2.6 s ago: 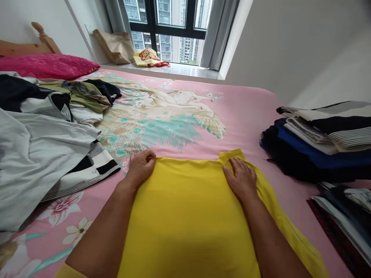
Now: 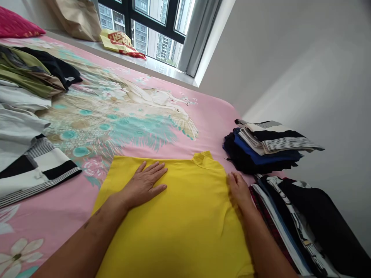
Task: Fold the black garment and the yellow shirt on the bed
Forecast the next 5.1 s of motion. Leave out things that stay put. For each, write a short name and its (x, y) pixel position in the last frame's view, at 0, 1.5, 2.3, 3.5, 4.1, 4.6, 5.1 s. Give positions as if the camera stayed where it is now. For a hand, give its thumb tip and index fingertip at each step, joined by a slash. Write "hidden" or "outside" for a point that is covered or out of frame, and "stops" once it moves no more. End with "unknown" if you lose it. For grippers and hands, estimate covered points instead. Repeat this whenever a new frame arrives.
yellow shirt: (174, 216) (179, 219) hidden (178, 218) (182, 215) (182, 211) (187, 210)
right hand: (227, 175)/(228, 174) (229, 189)/(229, 176) unknown

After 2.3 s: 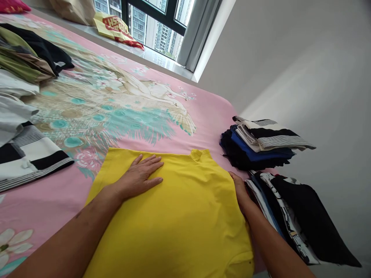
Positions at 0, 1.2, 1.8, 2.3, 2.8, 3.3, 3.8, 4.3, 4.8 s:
yellow shirt: hidden (173, 211) (177, 209) (177, 204) (181, 203) (181, 201) (180, 193) (175, 195) (170, 210)

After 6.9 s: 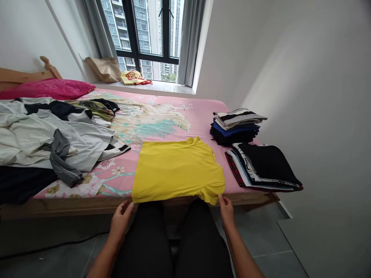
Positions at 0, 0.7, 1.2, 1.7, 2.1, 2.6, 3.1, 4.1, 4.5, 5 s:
yellow shirt: (177, 168) (178, 170) (175, 158) (175, 158) (176, 157) (176, 158) (176, 159) stops
left hand: (133, 202)/(130, 199) (137, 201)/(135, 198) (136, 166)/(133, 164) (139, 172)/(135, 175) (142, 173)/(135, 179) (140, 173)/(134, 181) (140, 177)/(133, 184) (159, 177)/(166, 174) (150, 177)/(149, 168) (141, 170)/(141, 169)
right hand: (220, 194)/(221, 195) (217, 193)/(213, 193) (213, 157)/(212, 161) (219, 163)/(220, 164) (219, 168)/(219, 169) (217, 168)/(217, 171) (217, 170)/(218, 173) (191, 173)/(190, 174) (203, 175)/(202, 169) (219, 175)/(221, 176)

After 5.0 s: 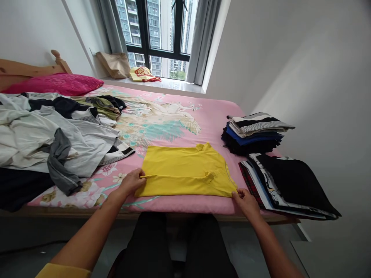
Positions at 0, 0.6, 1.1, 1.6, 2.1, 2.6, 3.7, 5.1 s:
left hand: (145, 179)/(145, 177) (147, 184)/(142, 188) (145, 187)/(144, 188) (139, 185)/(138, 176) (165, 199)/(164, 183) (165, 183)/(162, 171) (149, 151)/(151, 152) (142, 184)/(148, 180)
right hand: (234, 191)/(236, 192) (232, 190)/(236, 197) (233, 192)/(238, 200) (238, 191)/(240, 193) (190, 200)/(191, 184) (198, 179)/(197, 171) (208, 151)/(208, 150) (213, 181)/(209, 176)

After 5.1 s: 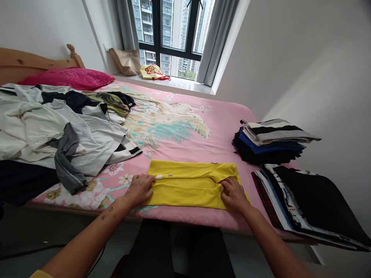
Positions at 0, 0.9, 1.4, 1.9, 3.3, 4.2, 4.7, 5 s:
left hand: (149, 188)/(155, 184) (174, 194)/(180, 190) (192, 187)/(194, 177) (160, 176)/(160, 170) (162, 192)/(167, 182) (211, 173)/(218, 171) (211, 156)/(210, 161) (213, 157)/(210, 162)
right hand: (225, 192)/(220, 185) (196, 194)/(193, 187) (193, 183)/(194, 177) (202, 175)/(205, 173) (235, 190)/(235, 184) (247, 186)/(244, 186) (238, 167)/(236, 169) (232, 174)/(234, 180)

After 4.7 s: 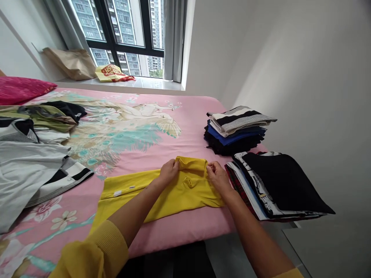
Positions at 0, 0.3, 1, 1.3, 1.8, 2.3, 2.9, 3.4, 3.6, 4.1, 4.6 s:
left hand: (178, 162)/(178, 168) (180, 163)/(178, 168) (178, 163)/(178, 168) (178, 163)/(178, 168) (176, 169)/(176, 164) (188, 177)/(185, 178) (191, 183)/(186, 180) (193, 187)/(186, 177) (194, 179)/(188, 178) (202, 187)/(207, 185) (201, 176)/(200, 176)
right hand: (207, 169)/(207, 170) (203, 177)/(207, 183) (197, 178)/(192, 173) (188, 181)/(182, 178) (207, 184)/(205, 181) (223, 196)/(222, 197) (222, 203)/(222, 200) (227, 201)/(224, 202) (224, 198)/(225, 203) (230, 201)/(227, 201) (226, 202)/(227, 204)

